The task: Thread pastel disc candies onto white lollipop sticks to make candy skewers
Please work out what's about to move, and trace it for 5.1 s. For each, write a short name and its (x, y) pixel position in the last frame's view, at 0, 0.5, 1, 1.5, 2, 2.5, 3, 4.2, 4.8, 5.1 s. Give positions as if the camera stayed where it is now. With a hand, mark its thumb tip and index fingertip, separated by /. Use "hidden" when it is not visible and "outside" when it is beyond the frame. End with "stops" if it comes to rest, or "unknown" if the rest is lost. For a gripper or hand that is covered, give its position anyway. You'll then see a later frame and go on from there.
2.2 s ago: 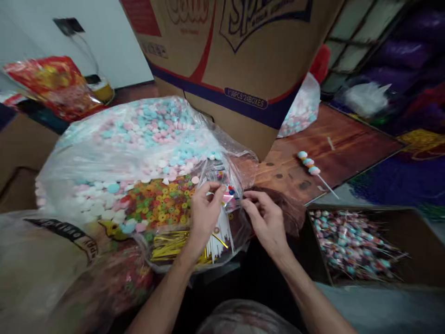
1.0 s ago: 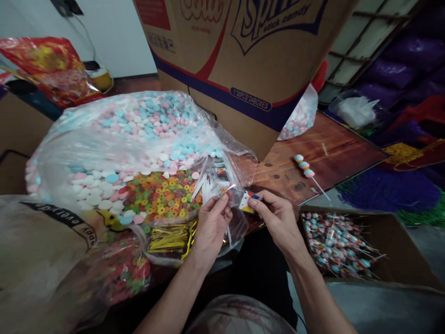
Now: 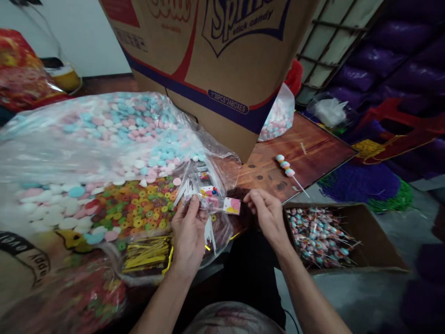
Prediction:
pastel candy skewer: (286, 166) (285, 167) (261, 172) (224, 208) (223, 212) (221, 214) (218, 218) (197, 220) (193, 221) (197, 213)
clear printed candy wrapper: (198, 198) (181, 195) (172, 200) (169, 201) (165, 201) (163, 198) (170, 201) (182, 198) (184, 195) (189, 195)
left hand: (200, 195)/(194, 197) (175, 190)/(177, 194) (165, 194)/(168, 199) (162, 194)/(166, 197) (161, 195)/(164, 201) (162, 195)/(164, 199) (166, 195)/(171, 200) (190, 195)/(196, 200) (188, 195)/(204, 202) (198, 196)/(214, 203)
right hand: (254, 189)/(248, 203) (290, 179)/(295, 175) (277, 187)/(275, 186) (253, 217)/(249, 217) (254, 220)/(250, 222) (248, 221)/(246, 226) (243, 225)/(240, 229) (221, 233)/(216, 240) (212, 234)/(214, 243) (211, 225)/(214, 233)

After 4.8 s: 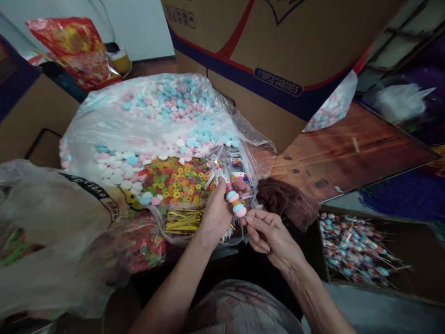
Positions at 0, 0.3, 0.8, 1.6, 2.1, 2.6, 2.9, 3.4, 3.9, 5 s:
pastel candy skewer: (233, 198) (236, 191) (229, 194) (228, 195) (228, 189) (224, 192) (226, 194) (228, 195) (228, 189) (222, 189)
clear printed candy wrapper: (220, 173) (224, 174) (219, 172) (219, 176) (221, 174) (219, 182) (221, 186) (224, 188) (225, 183) (219, 186)
left hand: (224, 174)/(237, 183) (234, 177)/(247, 186) (226, 164)/(228, 170) (226, 173)/(231, 183) (244, 187)/(248, 195) (213, 163)/(219, 170) (214, 167)/(221, 177) (216, 172)/(224, 181) (227, 175)/(237, 187) (226, 178)/(230, 187)
right hand: (244, 214)/(244, 223) (244, 206)/(244, 214) (241, 211)/(240, 220) (242, 215)/(236, 220) (237, 208)/(236, 219) (237, 210)/(235, 216) (242, 211)/(239, 220) (242, 207)/(242, 219) (235, 202)/(238, 214) (239, 212)/(236, 221)

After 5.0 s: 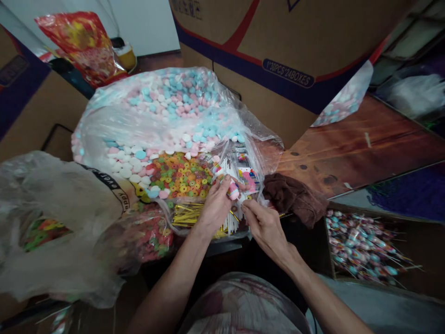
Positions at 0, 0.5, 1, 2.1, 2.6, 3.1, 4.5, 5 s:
pastel candy skewer: (229, 184) (226, 180) (231, 177) (230, 176) (227, 175) (227, 174) (220, 179) (214, 175)
clear printed candy wrapper: (226, 180) (224, 178) (230, 175) (230, 175) (226, 174) (226, 173) (219, 178) (213, 174)
left hand: (232, 172)/(237, 181) (228, 171)/(240, 179) (229, 177)/(227, 183) (231, 184)/(227, 187) (227, 186)/(224, 190) (230, 190)/(229, 193) (234, 199)/(228, 213) (225, 184)/(231, 188)
right hand: (245, 206)/(242, 215) (240, 201)/(237, 209) (245, 204)/(240, 210) (245, 204)/(240, 208) (239, 201)/(235, 207) (237, 201)/(232, 201) (237, 205)/(239, 219) (228, 208)/(228, 220)

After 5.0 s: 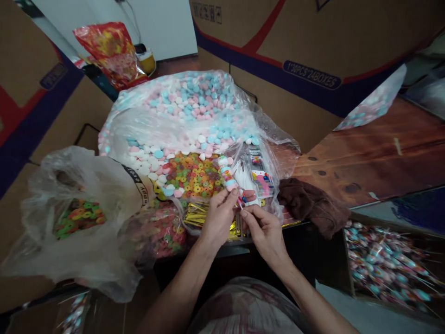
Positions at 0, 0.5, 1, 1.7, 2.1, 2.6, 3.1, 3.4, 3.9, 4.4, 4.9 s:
pastel candy skewer: (229, 176) (211, 176) (203, 181) (215, 179) (222, 176) (245, 176) (249, 177) (250, 174) (258, 174) (255, 171) (269, 175)
clear printed candy wrapper: (228, 175) (210, 175) (203, 179) (215, 177) (223, 174) (246, 174) (250, 175) (250, 173) (259, 172) (256, 169) (269, 172)
gold twist tie: hidden hidden (238, 209) (240, 201) (244, 196) (232, 193) (239, 194) (243, 196) (251, 197) (249, 188) (270, 200)
left hand: (241, 186)/(246, 190) (227, 196)/(233, 191) (210, 199)/(210, 203) (213, 195)/(213, 195) (218, 194)/(213, 194) (234, 194)/(232, 199) (238, 192)/(235, 200) (245, 195)/(237, 201) (253, 196)/(249, 192) (247, 192)/(249, 191) (260, 184)/(270, 192)
right hand: (243, 211)/(242, 222) (231, 200)/(229, 217) (244, 212)/(242, 218) (242, 206)/(245, 210) (248, 203)/(245, 209) (239, 198)/(236, 202) (241, 196)/(242, 204) (249, 195)/(251, 204) (257, 196)/(260, 201) (261, 197)/(249, 192) (278, 198)/(272, 205)

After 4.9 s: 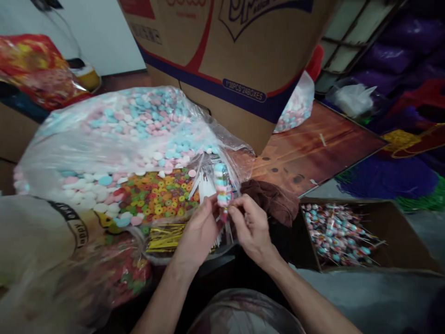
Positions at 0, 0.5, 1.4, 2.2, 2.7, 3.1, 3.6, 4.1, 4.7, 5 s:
pastel candy skewer: (222, 186) (247, 197) hidden hidden hidden hidden hidden hidden hidden hidden
clear printed candy wrapper: (222, 183) (245, 195) hidden hidden hidden hidden hidden hidden hidden hidden
gold twist tie: (226, 209) (262, 214) hidden hidden hidden hidden hidden hidden hidden hidden
white lollipop stick: hidden hidden hidden hidden hidden (216, 176) (180, 176) (144, 139) (156, 138) (153, 143)
large plastic bag of pastel disc candies: (125, 141) (125, 141) (125, 141) (125, 141) (125, 141) (125, 141) (125, 141) (116, 131) (131, 136) (131, 137)
left hand: (214, 196)/(226, 201) (268, 215)/(271, 217) (214, 225)/(222, 223) (189, 202)/(197, 200) (187, 200)/(200, 198) (173, 191)/(182, 198) (143, 166)/(148, 150) (87, 134)/(78, 138) (127, 141)/(124, 141) (138, 144)/(140, 145)
right hand: (233, 206)/(229, 213) (272, 227)/(263, 230) (236, 200)/(233, 196) (230, 174)/(231, 169) (214, 184)/(218, 180) (216, 184)/(217, 189) (189, 178)/(186, 183) (158, 144)/(149, 143) (154, 132)/(155, 135) (157, 139)/(159, 144)

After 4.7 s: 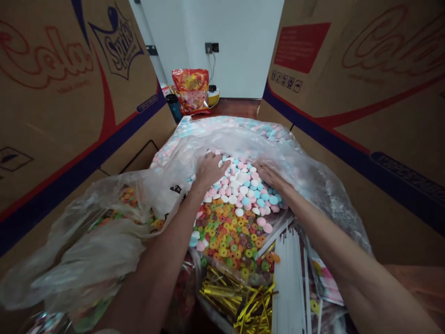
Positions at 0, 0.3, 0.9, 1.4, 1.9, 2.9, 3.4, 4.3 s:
white lollipop stick: (249, 165) (245, 169) (256, 175) (279, 243) (277, 250) (268, 254) (264, 261) (257, 285)
pink disc candy: hidden hidden hidden hidden (244, 228) (257, 247) (249, 237) (250, 260)
large plastic bag of pastel disc candies: (233, 158) (234, 160) (236, 165) (237, 175) stops
left hand: (228, 160)/(223, 157) (238, 169)/(234, 167) (244, 188)/(242, 173) (246, 222)/(248, 219) (241, 226)/(245, 227) (262, 254)/(258, 233) (252, 241)/(253, 231) (245, 264)/(254, 250)
right hand: (252, 162)/(247, 161) (252, 170)/(247, 171) (265, 179)/(260, 175) (286, 256)/(276, 241) (287, 267)/(276, 243) (269, 260)/(259, 246) (275, 281)/(264, 272) (260, 294)/(254, 304)

